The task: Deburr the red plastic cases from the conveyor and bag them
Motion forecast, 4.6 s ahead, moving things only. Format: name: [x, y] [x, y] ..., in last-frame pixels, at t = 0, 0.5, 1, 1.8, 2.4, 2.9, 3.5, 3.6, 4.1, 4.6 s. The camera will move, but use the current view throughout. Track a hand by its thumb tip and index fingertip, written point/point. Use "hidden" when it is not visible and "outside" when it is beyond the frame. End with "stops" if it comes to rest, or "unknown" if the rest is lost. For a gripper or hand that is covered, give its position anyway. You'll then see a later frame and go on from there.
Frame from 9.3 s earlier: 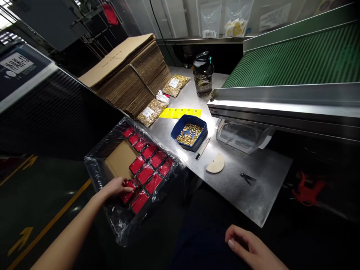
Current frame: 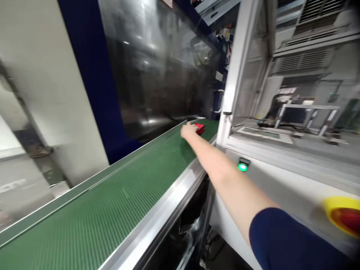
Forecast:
red plastic case with black trim: [199, 129] [146, 146] hidden hidden hidden hidden hidden hidden hidden hidden
right hand: [177, 132]/[180, 127] [152, 156]/[151, 153] unknown

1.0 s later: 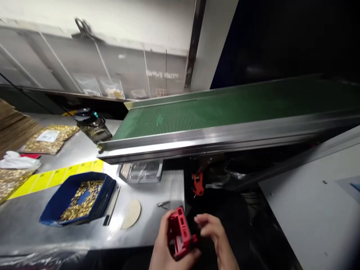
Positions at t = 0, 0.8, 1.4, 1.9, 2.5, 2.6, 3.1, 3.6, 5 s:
red plastic case with black trim: [181, 232] outside outside outside outside outside outside outside outside
metal nail clipper: [164, 205] [164, 205] [164, 205] [164, 205] [164, 205] [164, 205] [167, 205] [188, 223] outside
left hand: [196, 252]/[184, 213] outside outside outside outside outside outside outside outside

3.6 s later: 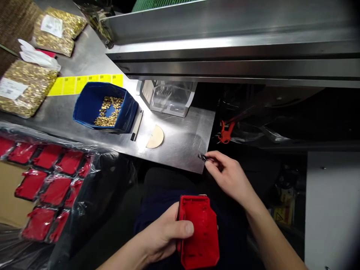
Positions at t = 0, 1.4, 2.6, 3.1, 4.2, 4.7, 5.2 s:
red plastic case with black trim: [199, 231] [209, 229] [174, 196] [183, 194] [188, 200] [189, 203] [196, 198]
metal nail clipper: [205, 158] [206, 203] [181, 141] stops
left hand: [195, 230]/[210, 203] [217, 228]/[223, 215] [161, 171]/[182, 168] [170, 169]/[187, 167] [177, 175]/[192, 177] [181, 178]/[197, 185] [179, 178]/[194, 178]
right hand: [206, 165]/[203, 163] [217, 214]/[205, 204] [190, 200]/[187, 194] [182, 216]/[180, 221] [192, 222]/[189, 225] [196, 227]/[186, 233] [211, 218]/[203, 215]

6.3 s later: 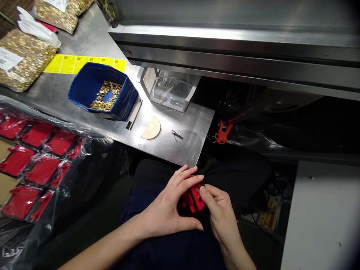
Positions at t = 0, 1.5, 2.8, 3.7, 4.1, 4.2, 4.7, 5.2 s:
red plastic case with black trim: [193, 197] [185, 183] [189, 188] [191, 190] [195, 185] [193, 182] [196, 169] [127, 167]
left hand: [203, 233]/[201, 177] [193, 208]/[181, 159] [178, 167]/[190, 163] [184, 171]/[193, 175] [190, 179]/[195, 179] [189, 177]/[192, 177] [171, 168]/[181, 163] [118, 179]/[136, 147]
right hand: [200, 188]/[195, 198] [193, 197]/[185, 198] [195, 187]/[188, 192] [193, 190]/[192, 198] [203, 179]/[198, 187] [200, 184]/[197, 182] [205, 172]/[203, 162] [156, 182]/[157, 174]

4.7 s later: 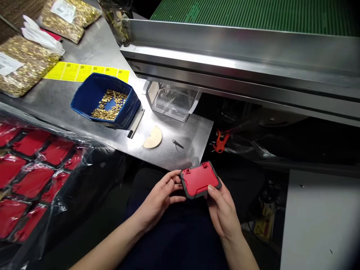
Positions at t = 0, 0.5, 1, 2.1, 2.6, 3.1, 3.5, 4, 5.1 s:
red plastic case with black trim: [200, 180] [133, 179] [142, 232] [175, 225] [173, 227] [170, 227] [163, 228] [165, 226] [167, 223]
beige half-round sponge: [154, 138] [154, 138] [150, 143] [172, 240] [170, 238] [167, 236] [179, 235] [181, 232] [180, 213]
left hand: [176, 180]/[184, 174] [125, 192]/[140, 158] [127, 247]/[155, 196] [180, 190]/[186, 200] [176, 191]/[183, 202] [172, 193]/[179, 202] [170, 192]/[177, 201] [170, 192]/[177, 199] [172, 191]/[178, 202]
right hand: [208, 184]/[206, 173] [161, 194]/[161, 185] [153, 150]/[150, 143] [180, 249]/[180, 246] [177, 245]/[182, 247] [176, 244]/[182, 248] [177, 237]/[183, 243] [181, 231]/[186, 240] [184, 225]/[187, 229]

